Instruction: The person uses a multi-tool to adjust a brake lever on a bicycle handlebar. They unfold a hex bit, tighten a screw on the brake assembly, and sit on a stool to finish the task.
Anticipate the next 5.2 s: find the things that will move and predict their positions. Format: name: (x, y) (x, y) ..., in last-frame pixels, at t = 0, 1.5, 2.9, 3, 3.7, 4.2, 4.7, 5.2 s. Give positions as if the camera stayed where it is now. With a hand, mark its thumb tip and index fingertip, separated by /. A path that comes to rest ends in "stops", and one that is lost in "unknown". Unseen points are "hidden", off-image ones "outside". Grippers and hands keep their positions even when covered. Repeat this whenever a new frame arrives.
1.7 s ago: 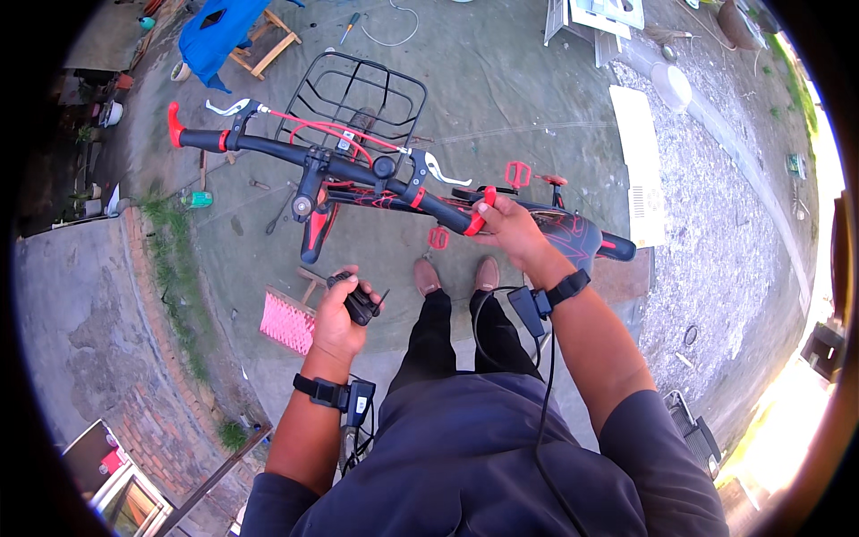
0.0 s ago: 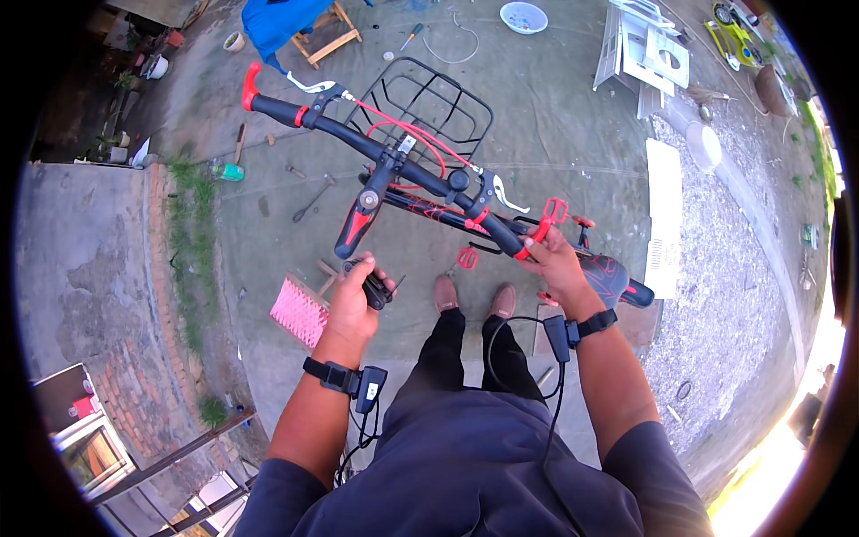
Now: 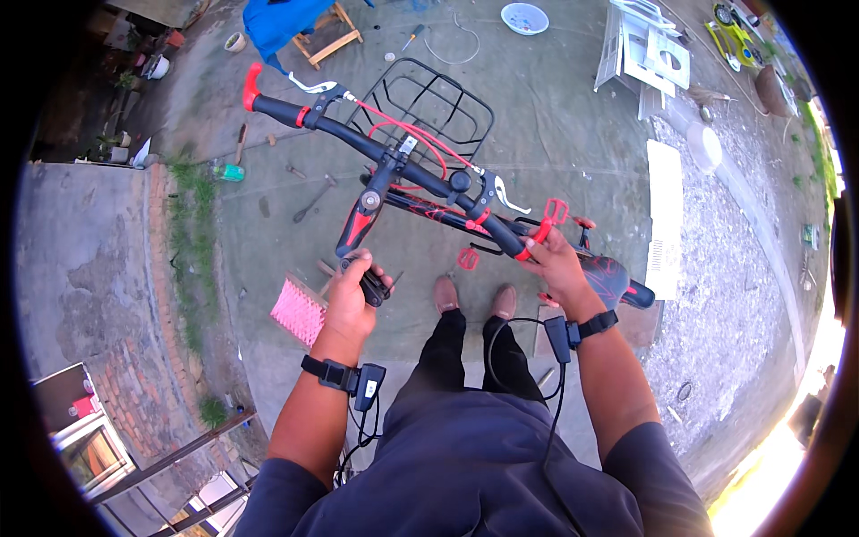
black and red bicycle with basket: (429, 205) (416, 222) (451, 247) (451, 248) (445, 264) (417, 254) stops
black folding multi-tool: (370, 285) (273, 352) (373, 409) (360, 408) (273, 381) (272, 370) (248, 333) (212, 307)
wooden stool with pink woven seat: (302, 310) (302, 310) (302, 310) (302, 310) (302, 310) (302, 310) (303, 305) (249, 282)
left hand: (362, 254)/(362, 249) (286, 345)/(267, 329) (384, 418)/(386, 394) (372, 417)/(374, 394) (276, 373)/(278, 359) (275, 361)/(277, 352) (254, 326)/(259, 321) (216, 298)/(222, 295)
right hand: (527, 239)/(529, 232) (469, 125)/(491, 116) (406, 365)/(414, 340) (425, 367)/(432, 336) (507, 359)/(517, 335) (387, 409)/(396, 400) (324, 309)/(341, 289) (275, 287)/(288, 283)

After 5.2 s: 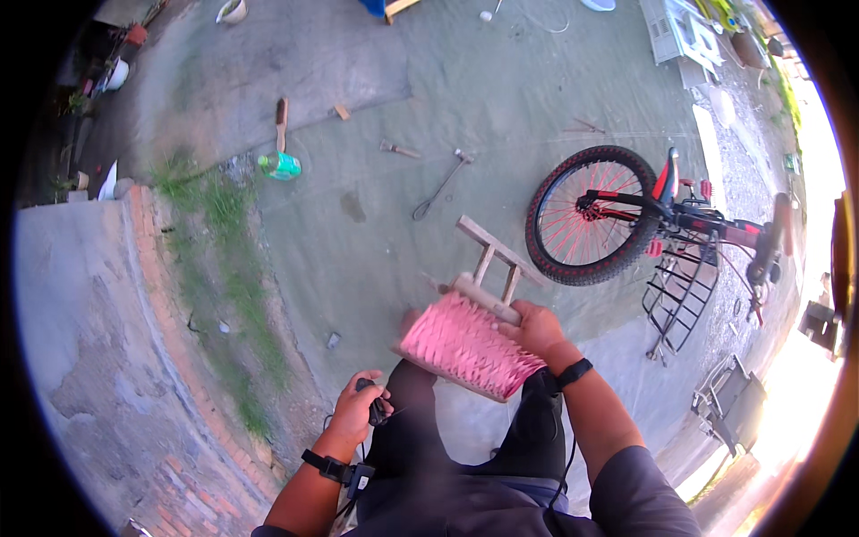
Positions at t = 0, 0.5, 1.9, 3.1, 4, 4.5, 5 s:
black folding multi-tool: (373, 403) (322, 318) (448, 80) (458, 142) (506, 153) (536, 167) (556, 198)
wooden stool with pink woven seat: (470, 338) (516, 240) (536, 219) (406, 222) (440, 222) (441, 220) hidden
left hand: (377, 385)/(378, 374) (331, 286)/(337, 269) (488, 82)/(490, 88) (479, 139)/(481, 141) (523, 149)/(524, 149) (553, 164)/(551, 162) (567, 196)/(581, 181)
right hand: (498, 328)/(510, 314) (567, 256)/(580, 250) (586, 282)/(578, 296) (426, 223)/(429, 239) (416, 223)/(417, 229) (423, 241)/(419, 243) (562, 224)/(561, 212)

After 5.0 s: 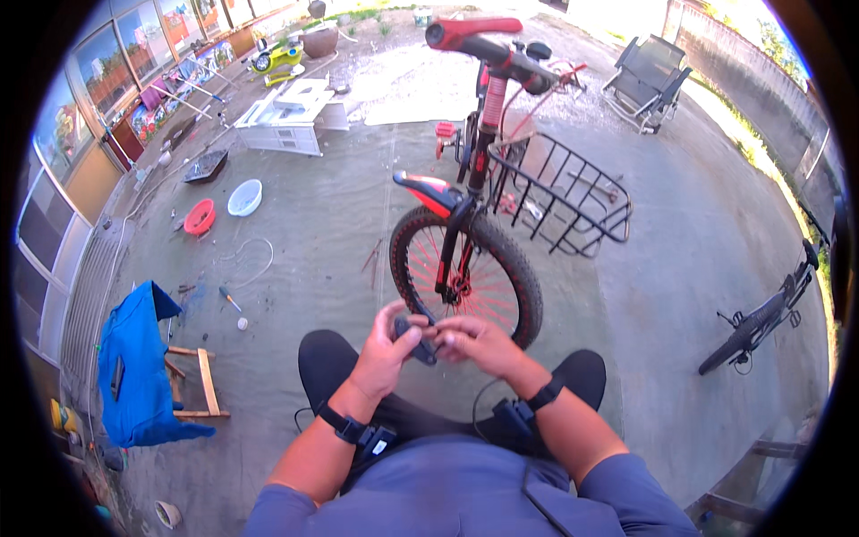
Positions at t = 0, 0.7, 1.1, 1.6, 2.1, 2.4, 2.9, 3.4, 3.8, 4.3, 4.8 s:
black folding multi-tool: (415, 341) (405, 373) (418, 361) (404, 347) (431, 346) (435, 351) (442, 364) (454, 373) (475, 353) (478, 363) (473, 363)
left hand: (411, 332)/(400, 307) (379, 372)/(412, 313) (392, 363)/(420, 313) (401, 363)/(394, 310) (430, 364)/(415, 324) (432, 370)/(418, 329) (440, 361)/(445, 343) (432, 378)/(456, 354) (418, 383)/(445, 340) (438, 379)/(442, 344) (457, 367)/(457, 326)
right hand: (444, 337)/(433, 333) (455, 385)/(449, 355) (456, 364)/(443, 344) (436, 353)/(425, 325) (456, 355)/(453, 318) (463, 357)/(453, 324) (452, 390)/(443, 341) (462, 396)/(453, 349) (503, 360)/(478, 320) (506, 331)/(466, 318) (486, 327)/(457, 325)

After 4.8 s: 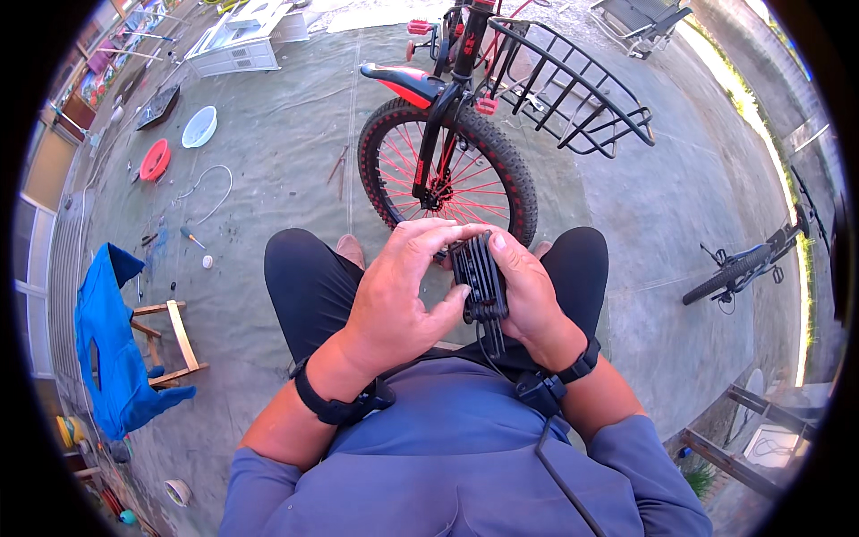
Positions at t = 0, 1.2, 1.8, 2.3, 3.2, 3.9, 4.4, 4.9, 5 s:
black folding multi-tool: (479, 279) (462, 302) (456, 301) (477, 285) (486, 307) (485, 308) (470, 309) (475, 298) (475, 298)
left hand: (459, 284)/(460, 231) (412, 229)/(425, 232) (410, 238)/(419, 229) (482, 316)/(457, 241) (463, 305)/(458, 276) (462, 303)/(464, 284) (449, 269)/(446, 268) (444, 262)/(441, 251) (446, 265)/(442, 252)
right hand: (492, 233)/(454, 231) (476, 332)/(441, 242) (468, 320)/(445, 244) (491, 265)/(467, 233) (480, 284)/(455, 252) (477, 303)/(445, 255) (469, 311)/(443, 256) (473, 286)/(453, 253) (470, 282)/(452, 257)

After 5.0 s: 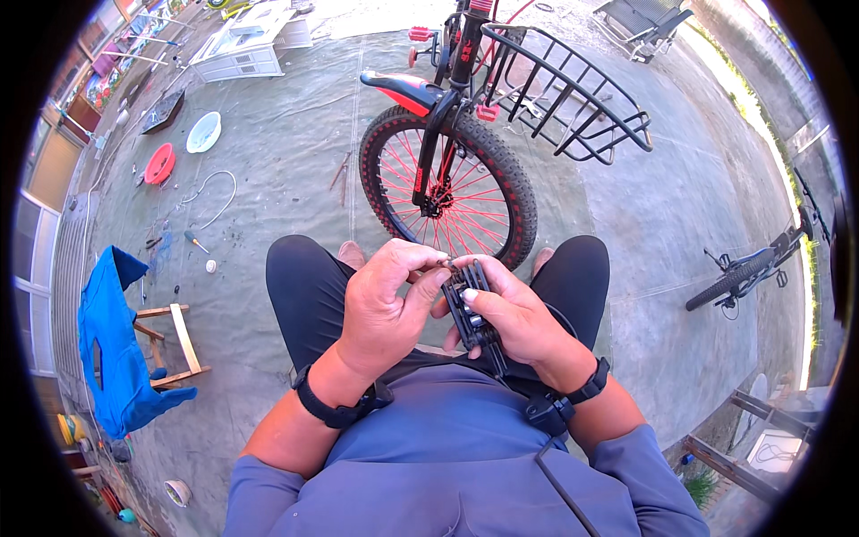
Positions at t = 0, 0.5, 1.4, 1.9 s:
left hand: (441, 273)/(438, 260) (451, 311)/(472, 300) (433, 274)/(439, 257) (462, 290)/(464, 271)
right hand: (466, 290)/(450, 265) (476, 265)/(461, 257) (473, 296)/(463, 259) (454, 296)/(457, 269)

